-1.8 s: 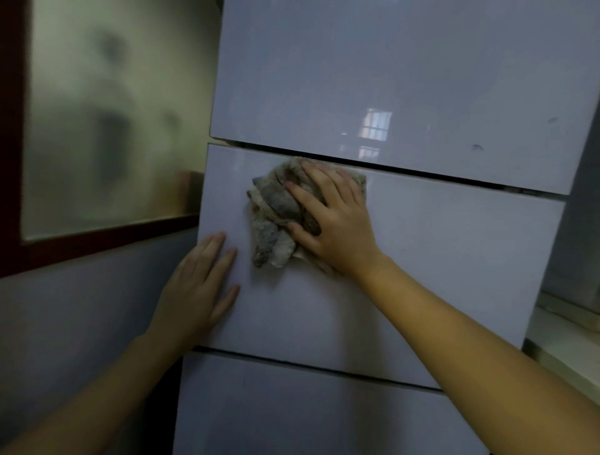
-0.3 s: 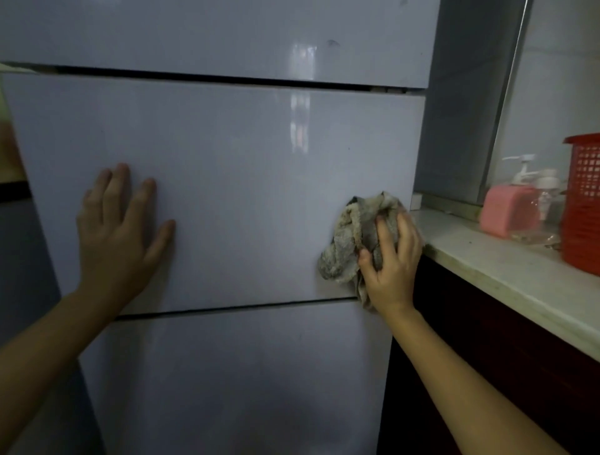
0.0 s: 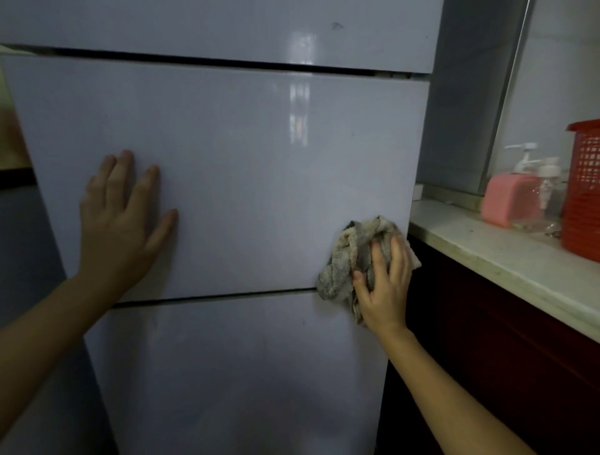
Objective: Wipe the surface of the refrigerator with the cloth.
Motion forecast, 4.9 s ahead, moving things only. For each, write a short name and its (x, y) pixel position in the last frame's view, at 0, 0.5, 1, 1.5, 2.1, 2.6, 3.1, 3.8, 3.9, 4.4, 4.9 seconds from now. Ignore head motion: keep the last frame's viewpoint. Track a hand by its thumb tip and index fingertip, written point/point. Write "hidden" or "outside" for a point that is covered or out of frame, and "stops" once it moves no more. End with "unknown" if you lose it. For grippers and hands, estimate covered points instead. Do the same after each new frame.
crumpled gray cloth: (363, 263) (328, 143) (332, 207) (325, 116) (259, 170) (284, 147) (234, 213) (199, 119) (184, 169) (143, 91) (154, 164)
left hand: (169, 208)/(147, 167) (158, 210)/(141, 172) (156, 214)/(141, 175) (131, 205)/(113, 167) (130, 208)/(112, 166) (129, 209)/(112, 167) (132, 211)/(110, 170) (111, 210)/(90, 173) (86, 214)/(63, 180) (85, 218)/(66, 183) (74, 219)/(49, 184)
right hand: (358, 262)/(375, 236) (318, 144)/(343, 105) (328, 201)/(345, 165) (316, 113)/(342, 75) (263, 161)/(249, 143) (274, 146)/(275, 115) (226, 222)/(219, 191) (185, 130)/(189, 86) (178, 185)/(169, 145) (134, 103)/(121, 54) (147, 174)/(129, 135)

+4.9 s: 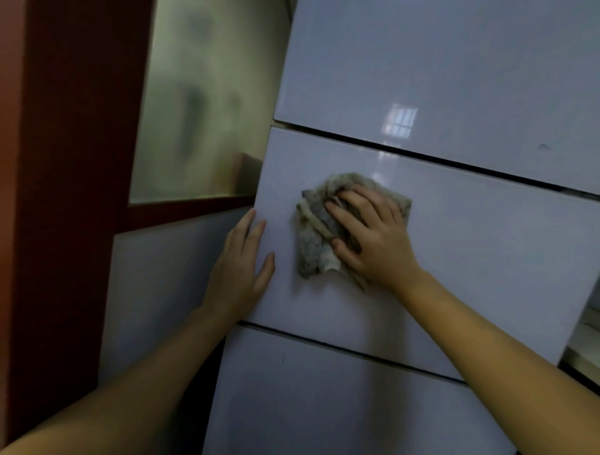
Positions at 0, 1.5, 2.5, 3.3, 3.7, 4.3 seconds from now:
crumpled gray cloth: (344, 223) (361, 319) (290, 336) (359, 374) (444, 400) (311, 344)
left hand: (273, 251)/(259, 218) (270, 268)/(244, 230) (261, 256)/(251, 240) (281, 273)/(265, 235) (303, 282)/(289, 247) (273, 289)/(268, 257)
right hand: (335, 229)/(334, 197) (354, 326)/(359, 294) (291, 343)/(283, 317) (358, 374)/(354, 349) (439, 405)/(439, 375) (306, 349)/(305, 325)

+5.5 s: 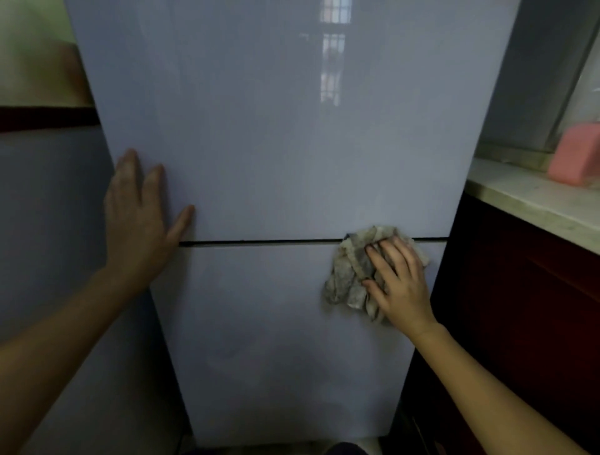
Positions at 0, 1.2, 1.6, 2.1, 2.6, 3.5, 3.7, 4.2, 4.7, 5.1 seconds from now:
crumpled gray cloth: (369, 272) outside outside hidden hidden hidden outside hidden hidden outside
left hand: (187, 203)/(151, 166) outside outside outside outside outside outside outside outside outside
right hand: (365, 273)/(372, 244) outside outside unknown

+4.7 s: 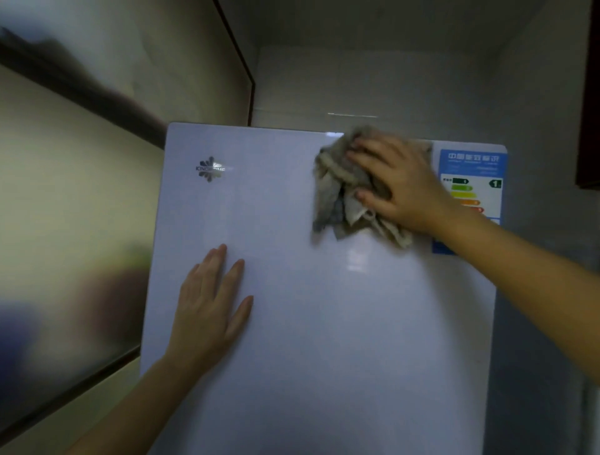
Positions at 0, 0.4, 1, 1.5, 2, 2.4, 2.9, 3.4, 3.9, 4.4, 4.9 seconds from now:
crumpled gray cloth: (364, 186) (366, 275) (374, 167) (350, 201) (412, 204) (407, 370) (459, 293) (453, 398) (324, 331) (279, 332) (296, 401)
left hand: (246, 296)/(234, 261) (258, 293)/(246, 260) (247, 290)/(235, 257) (244, 289)/(232, 257) (267, 300)/(255, 266) (286, 329)/(277, 295) (290, 331)/(277, 295) (291, 333)/(277, 294) (197, 333)/(183, 299) (183, 354)/(174, 317) (185, 356)/(176, 317)
right hand: (357, 189)/(352, 148) (363, 284)/(349, 243) (359, 156)/(370, 124) (340, 212)/(329, 172) (403, 211)/(400, 166) (401, 384)/(383, 341) (450, 300)/(448, 256) (444, 408)/(428, 362) (316, 343)/(306, 301) (273, 337)/(265, 301) (293, 409)/(282, 374)

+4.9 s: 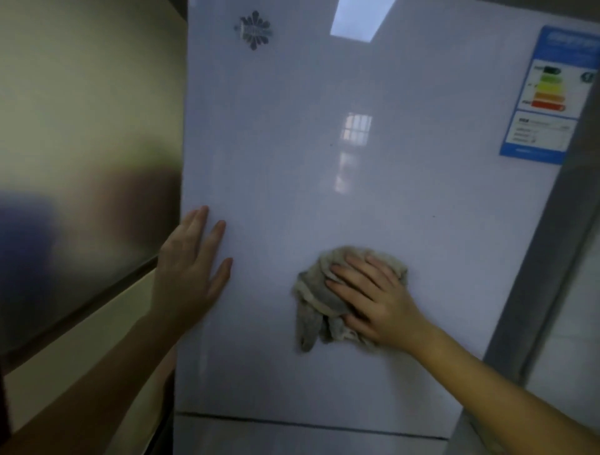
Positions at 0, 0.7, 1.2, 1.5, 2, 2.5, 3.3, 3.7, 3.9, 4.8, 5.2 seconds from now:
crumpled gray cloth: (343, 295) (415, 195) (310, 192) (266, 297) (285, 260) (269, 316) (238, 322) (254, 279) (243, 306) (257, 374) (274, 411)
left hand: (229, 255)/(215, 218) (227, 256)/(213, 219) (221, 259)/(211, 223) (218, 258)/(212, 224) (199, 282)/(189, 255) (200, 322)/(175, 292) (188, 343)/(183, 324) (188, 344)/(184, 326) (187, 344)/(184, 325) (189, 349)/(180, 333) (186, 397)/(166, 378)
right hand: (339, 302)/(330, 272) (410, 193)/(438, 157) (292, 214)/(296, 162) (260, 314)/(249, 277) (277, 269)/(274, 228) (264, 327)/(251, 294) (231, 331)/(220, 299) (243, 283)/(247, 246) (229, 315)/(228, 277) (251, 380)/(242, 351) (268, 420)/(262, 393)

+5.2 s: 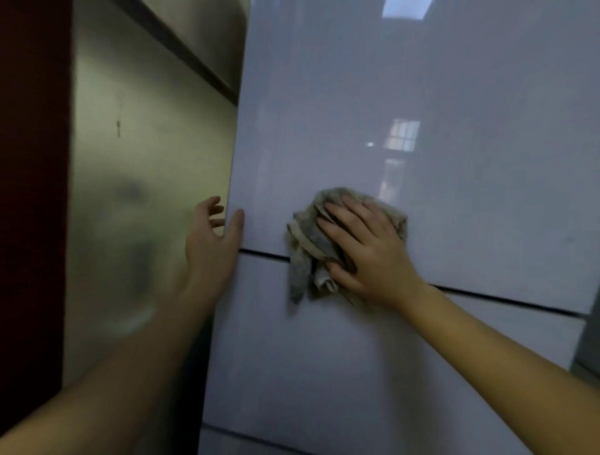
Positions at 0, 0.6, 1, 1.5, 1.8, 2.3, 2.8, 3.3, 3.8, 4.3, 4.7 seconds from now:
crumpled gray cloth: (337, 240) (325, 255) (308, 254) (441, 287) (480, 300) (365, 284) (518, 307) (532, 343) (505, 287) (542, 252) (571, 340)
left hand: (238, 209)/(217, 197) (240, 239)/(223, 209) (241, 241)/(222, 211) (249, 255)/(228, 224) (255, 256)/(234, 228) (262, 258)/(235, 226) (258, 258)/(234, 226) (250, 251)/(235, 226) (240, 244)/(230, 222) (240, 262)/(219, 241) (273, 267)/(259, 271)
right hand: (329, 255)/(325, 213) (313, 258)/(310, 219) (299, 260)/(296, 218) (431, 288)/(444, 245) (472, 294)/(495, 251) (361, 287)/(363, 245) (515, 307)/(537, 265) (546, 349)/(567, 312) (531, 295)/(530, 258) (561, 263)/(574, 224) (586, 339)/(584, 310)

